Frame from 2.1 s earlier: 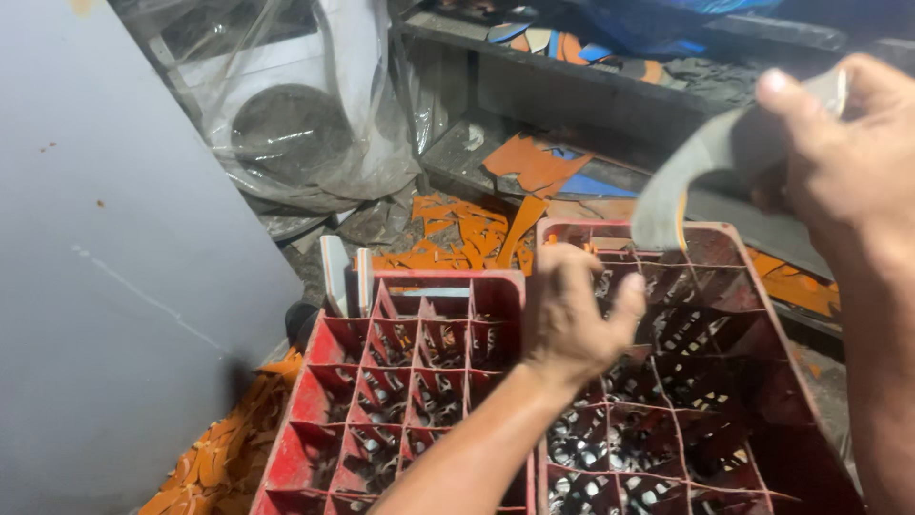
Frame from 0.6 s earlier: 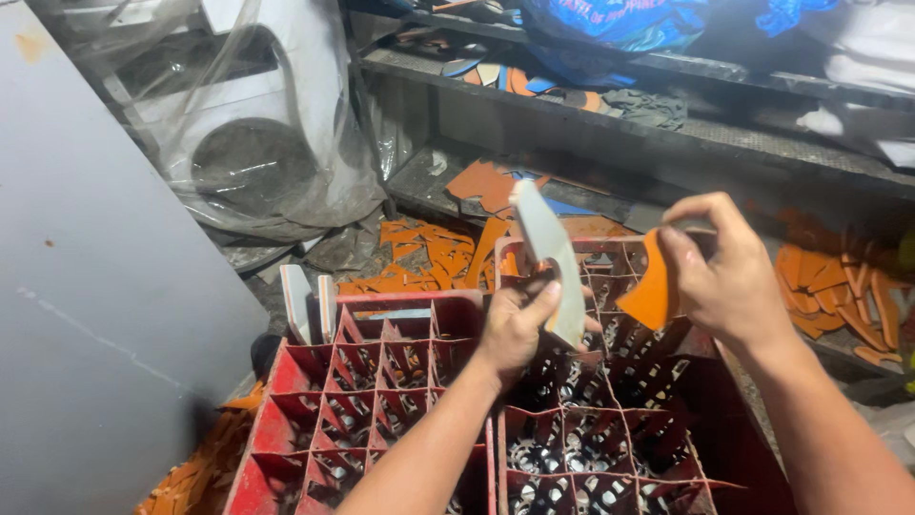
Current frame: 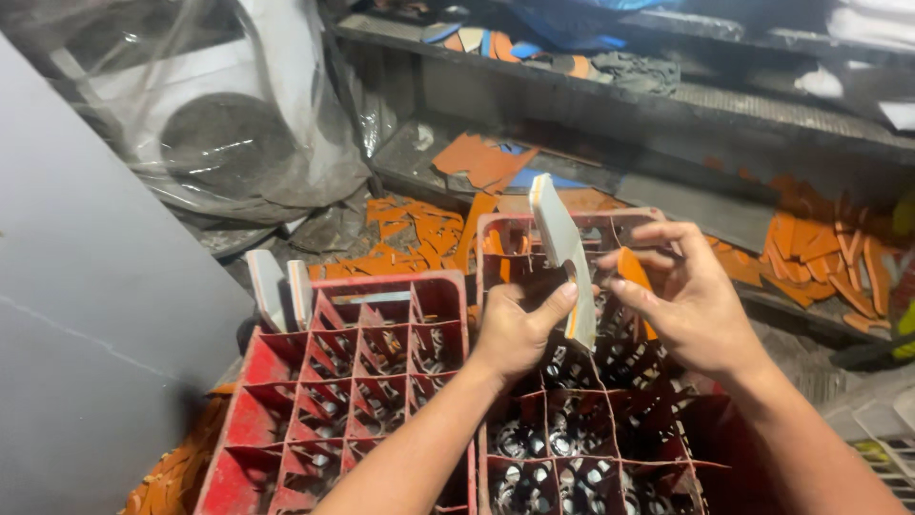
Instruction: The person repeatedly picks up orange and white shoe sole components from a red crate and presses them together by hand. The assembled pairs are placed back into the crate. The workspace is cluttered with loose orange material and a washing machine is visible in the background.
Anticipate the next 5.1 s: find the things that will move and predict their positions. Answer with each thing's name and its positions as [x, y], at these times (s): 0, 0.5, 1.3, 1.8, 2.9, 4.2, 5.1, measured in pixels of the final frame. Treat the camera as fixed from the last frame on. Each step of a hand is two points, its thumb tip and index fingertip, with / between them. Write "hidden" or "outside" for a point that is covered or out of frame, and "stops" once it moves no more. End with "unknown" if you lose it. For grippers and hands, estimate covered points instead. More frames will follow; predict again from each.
grey curved layered sole piece: [566, 257] [579, 276] [568, 268] [566, 268] [602, 285] [632, 265] [635, 266]
curved orange sole piece: [636, 286] [603, 315] [588, 316] [589, 315] [597, 352] [620, 328] [624, 331]
left hand: [573, 287]/[587, 286] [583, 316]/[591, 295] [583, 309]/[583, 304] [580, 305]/[587, 296] [598, 338]/[600, 312] [612, 381]/[604, 323] [604, 379]/[598, 320]
right hand: [621, 287]/[631, 257] [600, 300]/[601, 272] [587, 365]/[592, 256] [582, 383]/[587, 258] [621, 311]/[609, 310] [653, 302]/[646, 289] [670, 295]/[648, 275]

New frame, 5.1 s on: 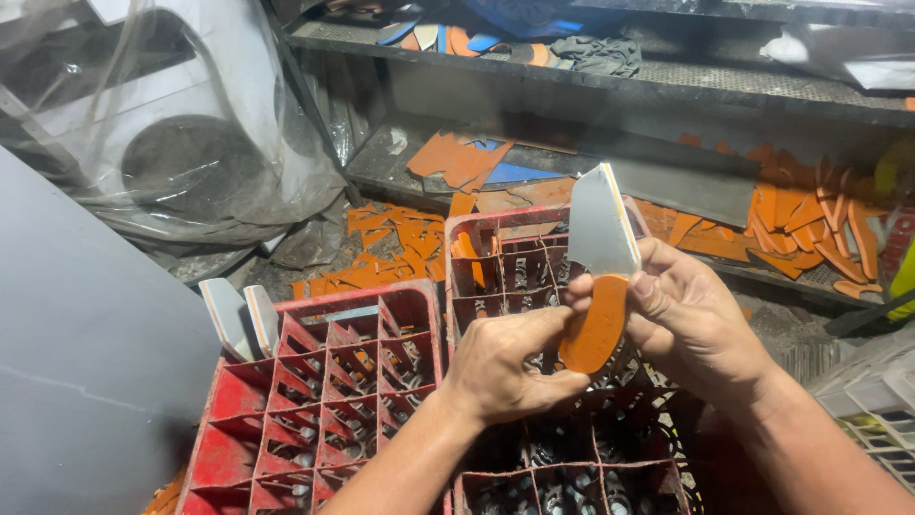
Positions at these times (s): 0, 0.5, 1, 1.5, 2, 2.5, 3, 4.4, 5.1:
grey curved layered sole piece: [602, 257] [617, 254] [596, 286] [544, 273] [564, 289] [626, 310] [654, 332] [658, 145] [676, 268]
curved orange sole piece: [596, 326] [598, 311] [603, 345] [567, 314] [574, 318] [602, 378] [634, 404] hidden hidden
curved orange sole piece: hidden hidden hidden hidden hidden hidden hidden [563, 226] [580, 312]
left hand: [581, 377]/[570, 317] [599, 349]/[580, 334] [580, 347]/[611, 333] [568, 323]/[575, 305] [581, 341]/[585, 324] [566, 357]/[606, 354] [603, 403]/[621, 374] [564, 296]/[597, 309] [583, 323]/[571, 304]
right hand: [637, 286]/[615, 266] [632, 285]/[625, 264] [620, 302]/[598, 278] [568, 379]/[557, 262] [579, 335]/[565, 286] [625, 330]/[599, 312] [625, 348]/[611, 316] [597, 195]/[585, 172] [645, 309]/[623, 260]

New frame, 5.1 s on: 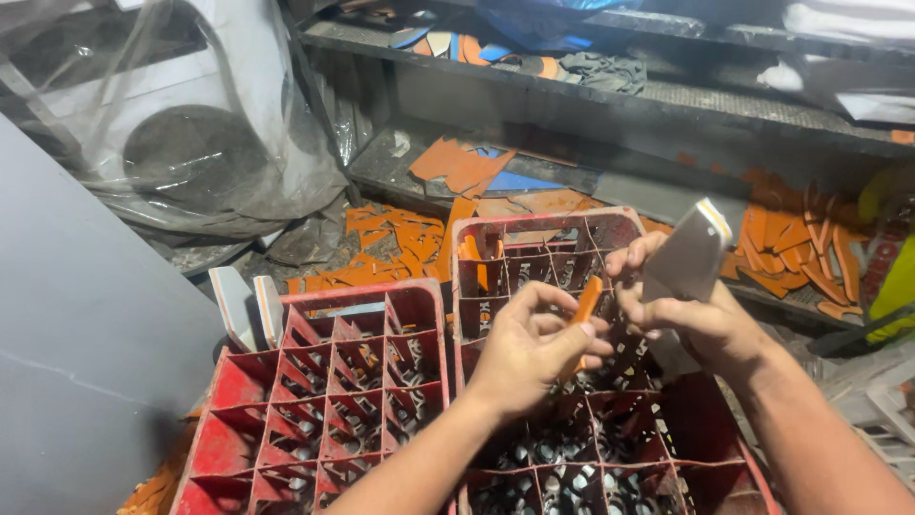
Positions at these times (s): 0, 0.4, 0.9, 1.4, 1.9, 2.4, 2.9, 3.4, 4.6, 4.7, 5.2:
grey curved layered sole piece: [678, 279] [629, 259] [620, 283] [613, 284] [609, 284] [609, 283] [612, 285] [614, 278] [661, 268] [658, 268] [653, 288]
curved orange sole piece: hidden [631, 326] [603, 345] [599, 348] [596, 350] [598, 350] [599, 356] [601, 353] hidden hidden hidden
curved orange sole piece: [583, 318] [568, 303] [578, 309] [577, 311] [575, 309] [577, 309] [582, 310] [588, 307] [611, 323] [610, 325] [603, 318]
left hand: [586, 328]/[574, 310] [580, 314]/[571, 285] [591, 327]/[569, 289] [587, 324]/[571, 292] [583, 326]/[567, 297] [585, 328]/[568, 297] [587, 332]/[576, 301] [586, 333]/[578, 301] [602, 381]/[597, 321] [600, 383]/[594, 324] [614, 367]/[604, 319]
right hand: [647, 317]/[626, 269] [625, 287]/[605, 252] [601, 308]/[592, 274] [595, 306]/[585, 277] [592, 306]/[581, 277] [593, 308]/[583, 279] [593, 311]/[584, 279] [599, 308]/[591, 278] [626, 291]/[612, 282] [623, 294]/[610, 285] [606, 310]/[603, 292]

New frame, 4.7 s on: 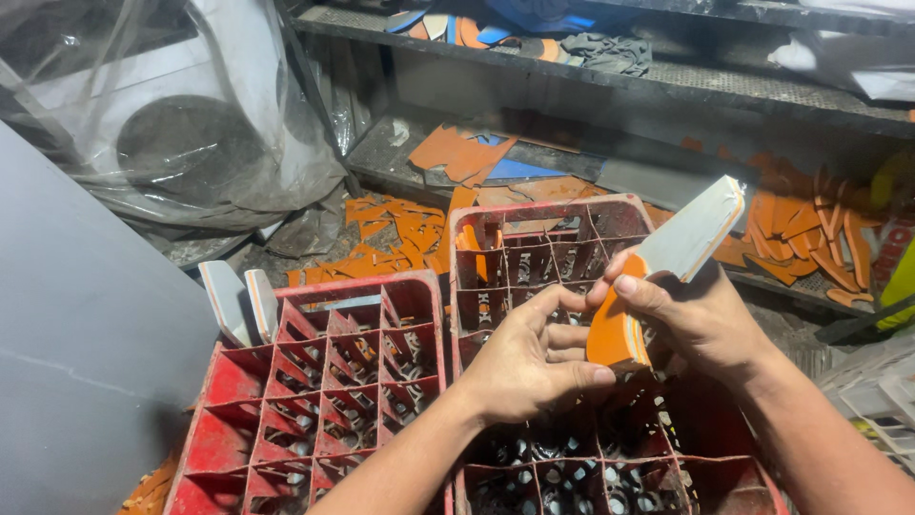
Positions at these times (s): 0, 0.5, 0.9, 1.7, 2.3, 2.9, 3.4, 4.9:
grey curved layered sole piece: [663, 257] [657, 278] [653, 272] [652, 271] [649, 263] [641, 260] [628, 250] [649, 289]
curved orange sole piece: [613, 316] [606, 309] [604, 308] [606, 312] [607, 317] [603, 299] hidden [621, 335]
left hand: [603, 376]/[596, 315] [617, 360]/[607, 310] [614, 361]/[608, 309] [616, 365]/[609, 316] [601, 371]/[603, 326] [624, 368]/[590, 331] [579, 320]/[573, 304] [619, 350]/[639, 350]
right hand: [626, 285]/[613, 275] [609, 301]/[605, 283] [610, 299]/[605, 277] [608, 293]/[606, 277] [614, 286]/[608, 278] [599, 284]/[600, 281] [621, 276]/[610, 231] [662, 307]/[600, 280]

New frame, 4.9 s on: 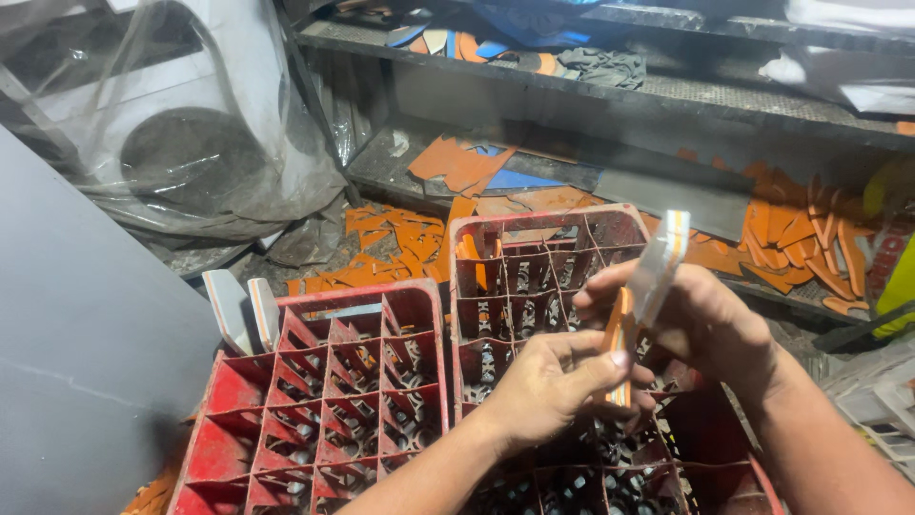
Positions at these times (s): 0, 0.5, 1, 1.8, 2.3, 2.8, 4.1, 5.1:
grey curved layered sole piece: [646, 298] [651, 297] [671, 321] [693, 317] [627, 289] [620, 289] [585, 279] [682, 316]
curved orange sole piece: hidden hidden hidden hidden [624, 338] hidden hidden [649, 391]
curved orange sole piece: [619, 343] [616, 347] [644, 377] [646, 382] [597, 340] [607, 350] [582, 334] [635, 365]
left hand: [617, 358]/[637, 358] [621, 369]/[629, 375] [645, 391]/[652, 401] [645, 396]/[640, 377] [627, 377]/[600, 354] [636, 400]/[629, 361] [590, 376]/[581, 329] [556, 302]/[614, 339]
right hand: [658, 316]/[598, 289] [612, 326]/[604, 312] [754, 238]/[650, 318] [785, 224]/[661, 291] [667, 245]/[626, 235] [646, 280]/[620, 275] [601, 332]/[607, 316] [675, 335]/[625, 315]

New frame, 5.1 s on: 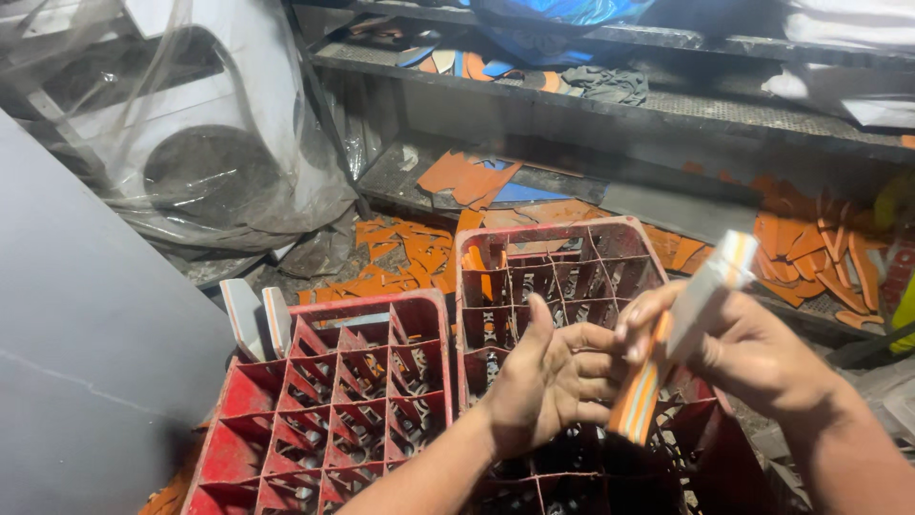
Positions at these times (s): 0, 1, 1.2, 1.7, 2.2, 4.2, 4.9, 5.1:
grey curved layered sole piece: [683, 326] [605, 383] [590, 379] [703, 323] [645, 307] hidden hidden hidden
curved orange sole piece: [638, 375] [578, 384] [591, 384] [630, 383] [601, 347] hidden hidden hidden
grey curved layered sole piece: [276, 320] [276, 320] [276, 320] [276, 320] [276, 320] [276, 320] [297, 218] [516, 131]
left hand: [560, 312]/[618, 349] [551, 325]/[588, 335] [570, 340]/[590, 352] [561, 306]/[605, 339] [631, 372]/[618, 363] [632, 424]/[616, 391] [646, 419]/[645, 373] [604, 358]/[527, 274]
right hand: [676, 345]/[628, 325] [670, 281]/[581, 365] [652, 275]/[578, 359] [740, 202]/[663, 322] [686, 250]/[604, 278] [688, 290]/[706, 253] [335, 178]/[353, 192] [549, 82]/[553, 69]

